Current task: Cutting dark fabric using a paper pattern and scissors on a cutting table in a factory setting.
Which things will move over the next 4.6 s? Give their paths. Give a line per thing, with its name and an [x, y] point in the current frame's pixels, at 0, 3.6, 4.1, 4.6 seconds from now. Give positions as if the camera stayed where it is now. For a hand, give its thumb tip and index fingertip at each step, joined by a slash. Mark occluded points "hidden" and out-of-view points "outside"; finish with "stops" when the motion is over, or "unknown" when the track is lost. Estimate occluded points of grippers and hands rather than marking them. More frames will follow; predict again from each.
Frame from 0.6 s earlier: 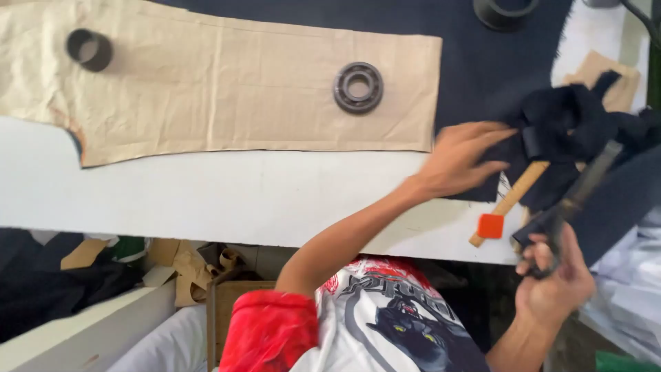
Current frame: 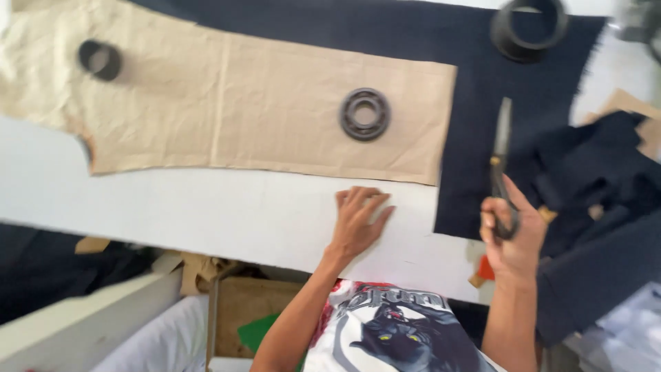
black tailor's scissors: [499, 170] hidden [489, 196] [513, 195]

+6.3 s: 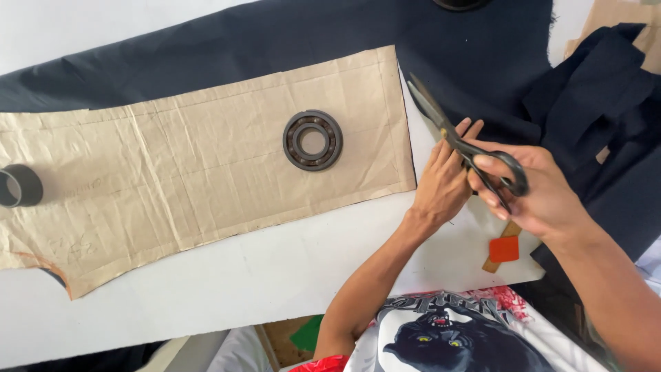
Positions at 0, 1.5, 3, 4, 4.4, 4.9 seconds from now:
black tailor's scissors: [459, 143] [405, 106] [472, 57] [469, 35] [471, 33] [459, 37]
large dark navy fabric: [439, 46] [442, 44] [396, 23] stops
left hand: [474, 158]/[484, 141] [471, 180]/[465, 178] [415, 104]/[416, 87] [384, 93]/[383, 70] stops
right hand: [477, 156]/[455, 141] [398, 128]/[407, 111] [509, 73]/[479, 54] [514, 48]/[474, 27] [521, 48]/[474, 25] [501, 52]/[460, 28]

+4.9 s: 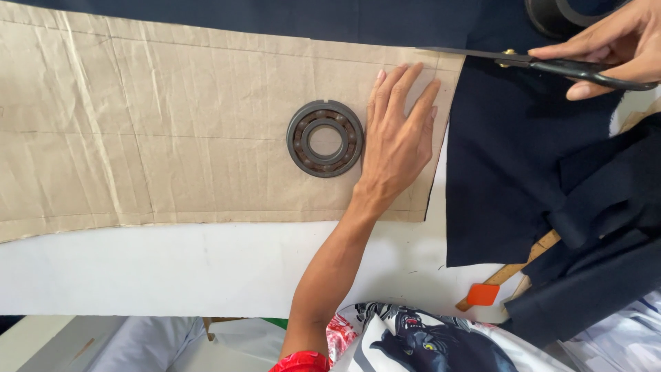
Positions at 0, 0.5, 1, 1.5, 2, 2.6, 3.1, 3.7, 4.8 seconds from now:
black tailor's scissors: [527, 62] [522, 59] [507, 58] [488, 53] [461, 50] [450, 47] [439, 45] [410, 44] [355, 38]
left hand: [427, 105]/[437, 82] [425, 107]/[436, 93] [425, 107]/[436, 95] [421, 108]/[435, 95] [422, 106]/[434, 95] [316, 90]/[303, 69] [319, 100]/[302, 72] [316, 100]/[299, 72] [313, 99]/[296, 79]
right hand: [566, 97]/[532, 52] [564, 100]/[527, 52] [548, 97]/[512, 48] [528, 93]/[495, 44] [498, 93]/[465, 40] [492, 85]/[457, 34] [479, 86]/[449, 35] [449, 84]/[417, 34] [397, 74]/[362, 28]

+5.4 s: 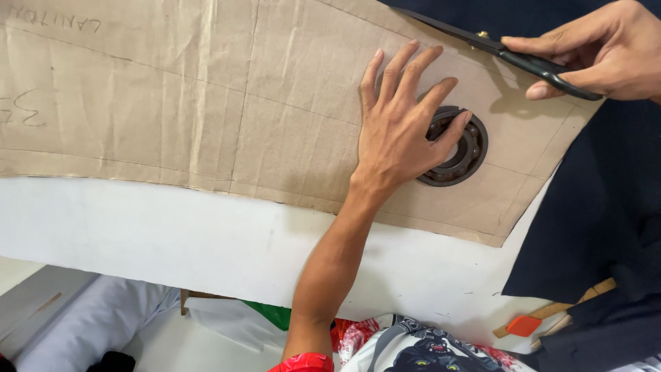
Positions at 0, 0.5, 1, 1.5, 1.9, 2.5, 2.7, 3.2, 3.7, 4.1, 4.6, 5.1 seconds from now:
black tailor's scissors: [496, 48] [483, 45] [473, 45] [456, 37] [449, 36] [428, 25] [407, 15] [388, 3] outside outside outside outside
left hand: [468, 109]/[452, 86] [444, 98]/[439, 81] [363, 54]/[351, 23] [361, 52]/[350, 23] [359, 54]/[346, 24] [357, 54]/[348, 25] [353, 50]/[346, 22] [350, 49]/[346, 21] [347, 46]/[345, 22] [342, 47]/[342, 26] outside outside
right hand: [532, 98]/[509, 39] [512, 100]/[491, 41] [505, 100]/[485, 40] [485, 92]/[469, 32] [481, 91]/[461, 26] [456, 83]/[437, 18] [440, 72]/[422, 8] [424, 60]/outside [405, 49]/outside [391, 42]/outside [387, 30]/outside [378, 29]/outside

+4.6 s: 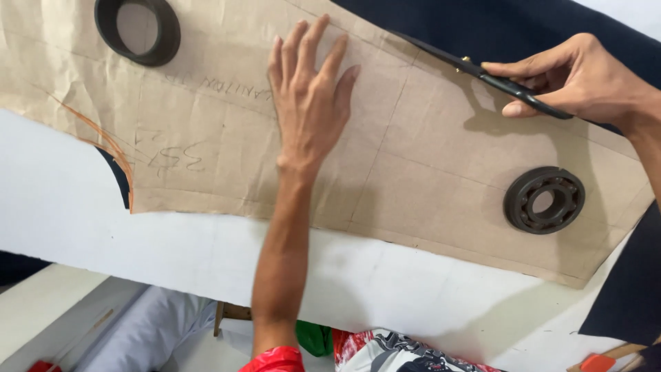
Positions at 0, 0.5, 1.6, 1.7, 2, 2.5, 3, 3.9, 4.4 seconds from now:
black tailor's scissors: [476, 70] [466, 64] [430, 48] [426, 47] [425, 47] [413, 35] [387, 19] [369, 15] [366, 14]
left hand: [359, 64]/[348, 37] [359, 60]/[346, 30] [354, 63]/[343, 31] [352, 61]/[343, 33] [348, 63]/[342, 35] [345, 64]/[339, 35] [342, 63]/[338, 35] [343, 65]/[338, 36] [340, 67]/[331, 35]
right hand: [507, 117]/[489, 70] [498, 114]/[479, 63] [454, 104]/[443, 46] [449, 103]/[436, 45] [448, 104]/[437, 47] [437, 90]/[425, 35] [412, 74]/[400, 18] [393, 67]/[383, 15] [389, 57]/[375, 1]

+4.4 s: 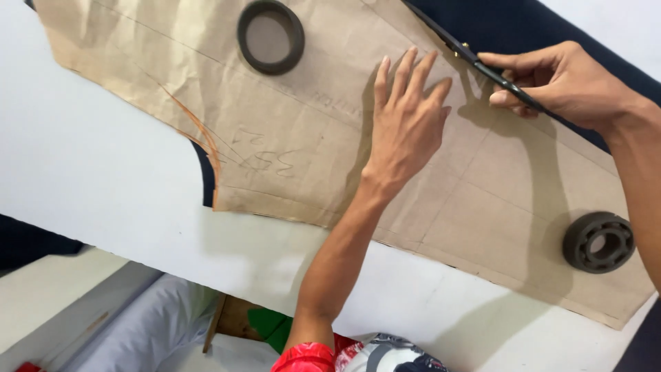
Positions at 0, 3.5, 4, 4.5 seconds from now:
black tailor's scissors: [474, 60] [429, 22] [424, 20] [406, 4]
left hand: [443, 101]/[445, 74] outside unknown
right hand: [493, 99]/[481, 50] [444, 74]/[441, 24] [439, 69]/[439, 20] [421, 56]/[422, 5]

